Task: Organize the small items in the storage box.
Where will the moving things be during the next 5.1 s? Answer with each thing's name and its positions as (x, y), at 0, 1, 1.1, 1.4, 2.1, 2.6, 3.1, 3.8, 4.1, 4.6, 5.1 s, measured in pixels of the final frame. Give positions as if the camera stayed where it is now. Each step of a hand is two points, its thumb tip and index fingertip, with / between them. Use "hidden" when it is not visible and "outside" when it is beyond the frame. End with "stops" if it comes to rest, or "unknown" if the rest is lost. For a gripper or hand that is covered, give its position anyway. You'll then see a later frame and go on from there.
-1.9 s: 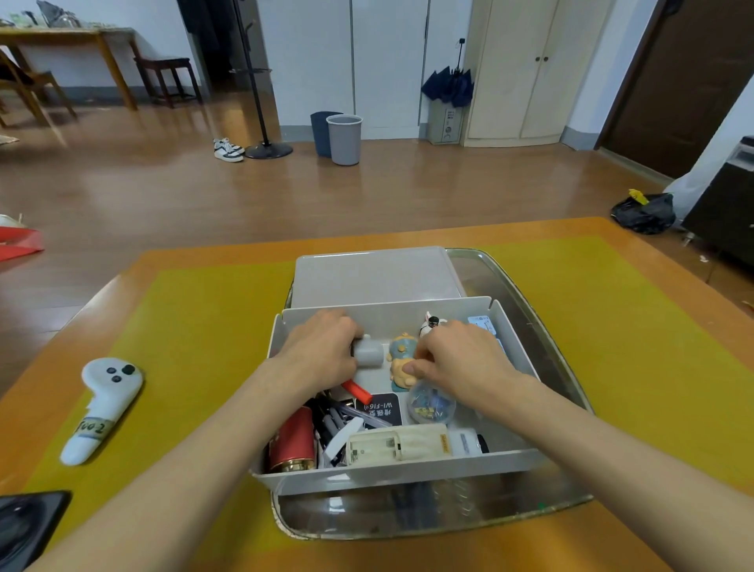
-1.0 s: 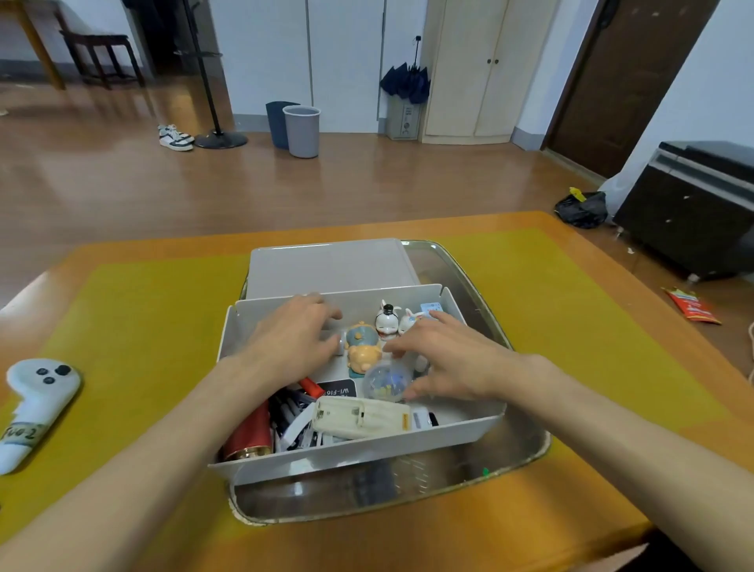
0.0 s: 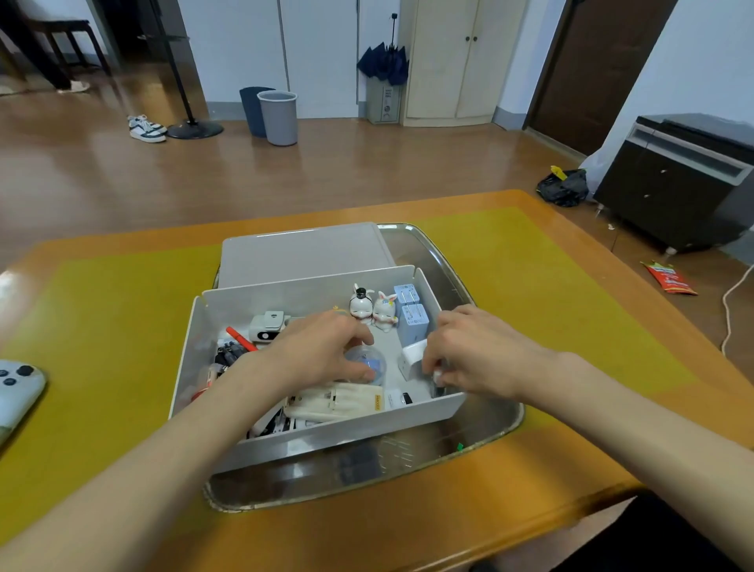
clear round pin container: (365, 364) (378, 344) (384, 335) stops
tiny white bottle: hidden (446, 386) (446, 386) (446, 386) (446, 386) (446, 386) (411, 377) (364, 365) (366, 363) stops
cream remote control: (336, 402) (336, 402) (336, 402) (336, 402) (336, 402) (336, 402) (353, 403) (335, 407) (326, 370) (322, 376) (324, 377)
left hand: (377, 371)/(372, 341) (384, 355)/(385, 322) (388, 348)/(386, 317) (382, 344)/(386, 324) (352, 344)/(357, 327) (346, 345)/(349, 327) (352, 398)/(347, 371) (324, 405)/(334, 379) (314, 361)/(320, 351) (313, 364)/(323, 361) (324, 390)/(323, 364)
right hand: (430, 376)/(420, 369) (418, 357)/(415, 347) (420, 359)/(413, 346) (419, 359)/(410, 345) (377, 345)/(373, 317) (376, 349)/(369, 321) (437, 385)/(427, 373) (368, 355)/(356, 353) (388, 355)/(381, 328) (430, 376)/(424, 359) (420, 382)/(415, 359)

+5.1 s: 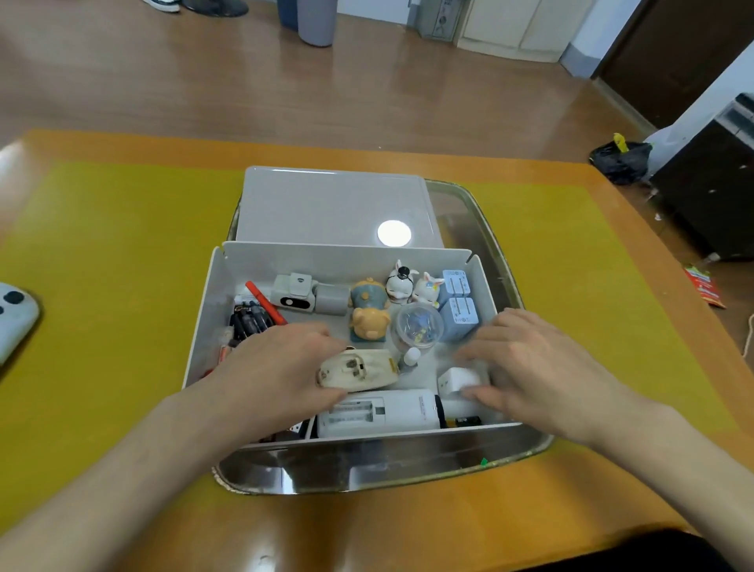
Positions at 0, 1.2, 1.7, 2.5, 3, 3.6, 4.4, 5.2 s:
white charger cube: (459, 383) hidden (462, 387) (329, 320) (330, 325) (331, 322) (375, 345) (391, 350)
tiny white bottle: (410, 359) (410, 359) (410, 359) (410, 359) (410, 359) (410, 359) (410, 359) (423, 372)
cream remote control: (356, 370) (434, 389) (372, 401) (361, 415) (351, 418) (375, 410) (465, 362) (456, 385)
left hand: (355, 389)/(354, 353) (331, 396)/(335, 360) (356, 399)/(346, 399) (301, 374)/(316, 354) (317, 327)/(329, 296) (322, 333)/(339, 308) (373, 351)/(385, 334) (365, 358)/(373, 332)
right hand: (462, 396)/(458, 366) (450, 409)/(462, 393) (467, 411)/(466, 369) (330, 323)/(327, 304) (367, 430)/(367, 388) (388, 419)/(379, 390) (468, 381)/(477, 360) (416, 366)/(427, 338)

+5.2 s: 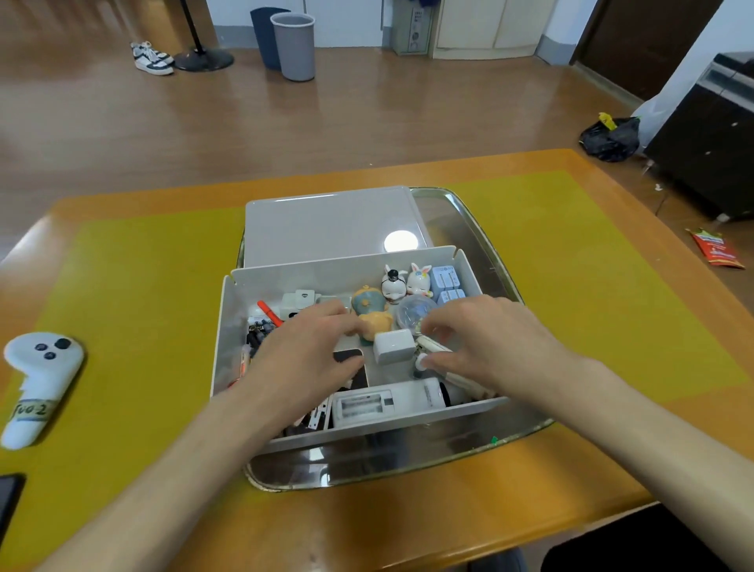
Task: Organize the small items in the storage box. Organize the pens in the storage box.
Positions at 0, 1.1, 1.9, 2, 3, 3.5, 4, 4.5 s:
tiny white bottle: (423, 362) (456, 333) hidden hidden hidden hidden hidden hidden
white remote control: (389, 402) (389, 402) (406, 370) (417, 374) (400, 396) stops
white and blue stapler: (319, 415) hidden (320, 402) (321, 400) (402, 322) (430, 355) hidden hidden
red bottle with gold cap: hidden hidden hidden hidden (252, 409) (265, 352) (357, 340) (337, 323)
left hand: (366, 354)/(371, 331) (359, 390)/(361, 366) (323, 407)/(329, 369) (322, 399)/(331, 365) (277, 425)/(276, 382) (299, 357)/(292, 326) (362, 308)/(343, 349) (279, 356)/(295, 338)
right hand: (412, 355)/(421, 330) (457, 328)/(446, 327) (441, 389)/(440, 354) (444, 389)/(430, 353) (387, 334)/(417, 328) (409, 343)/(420, 328) (361, 347)/(373, 321) (347, 318)/(360, 311)

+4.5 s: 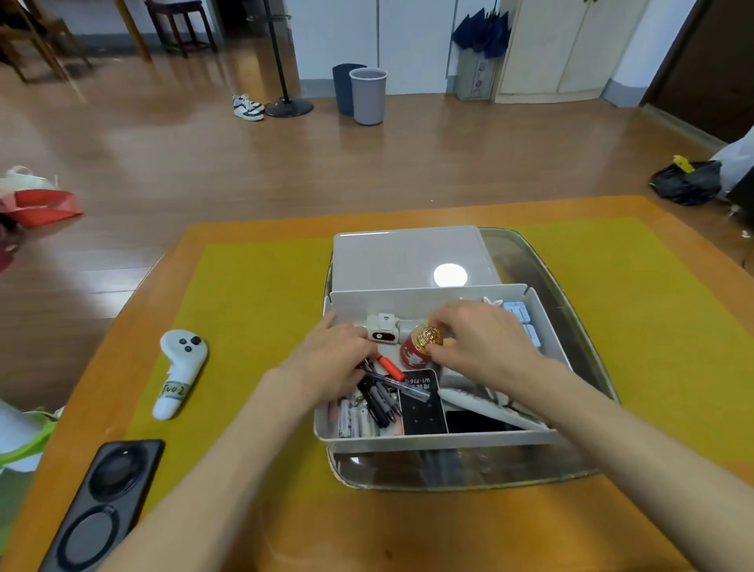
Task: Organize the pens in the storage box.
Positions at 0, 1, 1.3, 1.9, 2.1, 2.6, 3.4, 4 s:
white and gray clamp holder: (389, 329) (389, 329) (389, 329) (389, 329) (389, 329) (400, 325) (419, 318) (415, 418)
red pen: (388, 366) (385, 366) (395, 377) (419, 393) (433, 391) (408, 306) (353, 280) (415, 316)
gray click pen: (397, 384) (422, 376) (453, 374) (449, 375) (447, 380) hidden hidden hidden
gray gel pen: (384, 399) (381, 380) (394, 397) (418, 408) (424, 406) (430, 319) (367, 279) (424, 312)
slim black pen: (373, 405) (374, 397) (375, 405) (383, 407) (386, 404) (379, 328) (363, 307) (409, 327)
left hand: (366, 368)/(378, 354) (364, 366)/(390, 348) (358, 391)/(385, 360) (359, 377)/(376, 367) (358, 382)/(390, 364) (352, 333)/(350, 326) (342, 317)/(340, 310) (382, 330)/(381, 326)
right hand: (430, 341)/(441, 336) (450, 390)/(452, 388) (485, 392)/(489, 393) (481, 397)/(486, 399) (477, 396)/(482, 397) (459, 377)/(482, 389) (439, 312)/(430, 304) (443, 417)/(433, 405)

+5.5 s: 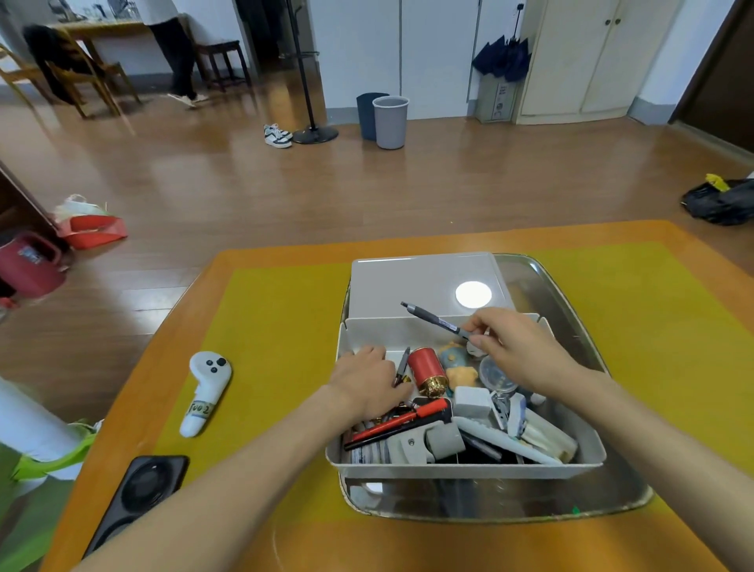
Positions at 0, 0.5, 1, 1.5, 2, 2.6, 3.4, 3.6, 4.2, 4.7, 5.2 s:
red bottle with gold cap: (428, 372) (428, 372) (428, 372) (428, 372) (417, 356) (364, 425) (359, 441) stops
red pen: (398, 421) (398, 421) (398, 421) (398, 421) (398, 421) (398, 421) (397, 393) (442, 373) (478, 352) (466, 351) (401, 350)
gray click pen: (438, 322) (404, 335) (457, 334) (468, 338) (463, 336) (384, 361) (398, 367) (405, 355) (416, 354) (411, 354) (398, 353)
gray gel pen: (402, 366) (405, 370) (412, 341) hidden hidden (388, 358) (388, 358) (407, 354) (418, 351) (410, 351) (403, 350)
left hand: (407, 378)/(384, 381) (406, 390)/(390, 390) (395, 347)/(391, 346) (388, 351)/(392, 352) (426, 373)/(414, 344) (371, 439)/(385, 392) (357, 374)/(376, 364) (379, 350)/(380, 355) (381, 345)/(385, 351) (380, 347)/(380, 349) (350, 350)/(353, 348)
right hand: (473, 336)/(469, 340) (435, 345)/(431, 349) (493, 351)/(483, 353) (505, 355)/(499, 356) (499, 350)/(492, 351) (414, 358)/(412, 357) (432, 372)/(424, 369) (482, 362)/(476, 362) (500, 371)/(496, 366) (487, 369)/(487, 363) (426, 356)/(423, 351)

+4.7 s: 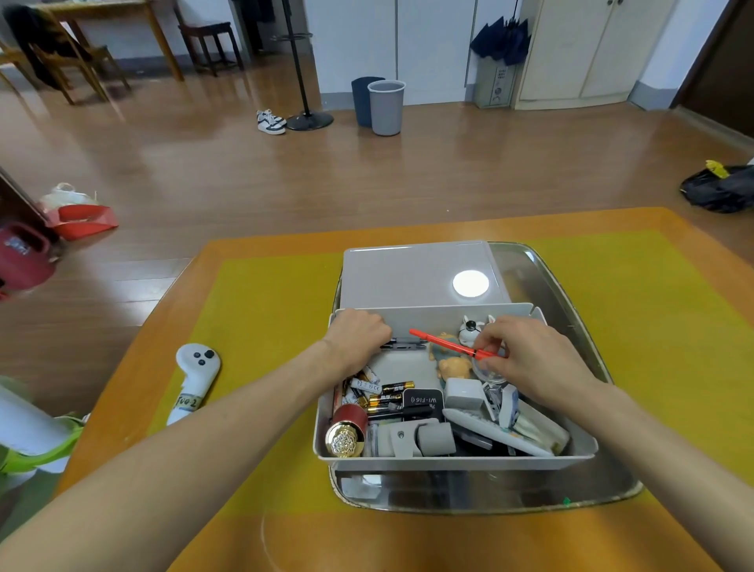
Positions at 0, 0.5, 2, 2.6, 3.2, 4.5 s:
red bottle with gold cap: (346, 433) (346, 433) (346, 433) (346, 433) (346, 433) (400, 363)
red pen: (451, 344) (387, 343) (403, 347) stops
slim black pen: (401, 414) (401, 414) (494, 357) (475, 335) (389, 332) hidden
dark gel pen: (472, 438) (472, 438) (458, 430) (399, 354) (406, 355) (406, 355)
left hand: (371, 338)/(371, 340) (340, 341)/(342, 340) (414, 396)/(424, 401) (355, 328)/(363, 338) (352, 330)/(353, 335) (401, 362)/(407, 353)
right hand: (479, 360)/(479, 354) (418, 348)/(415, 342) (503, 369)/(508, 364) (489, 359)/(491, 358) (419, 339)/(425, 337) (469, 375)/(458, 379)

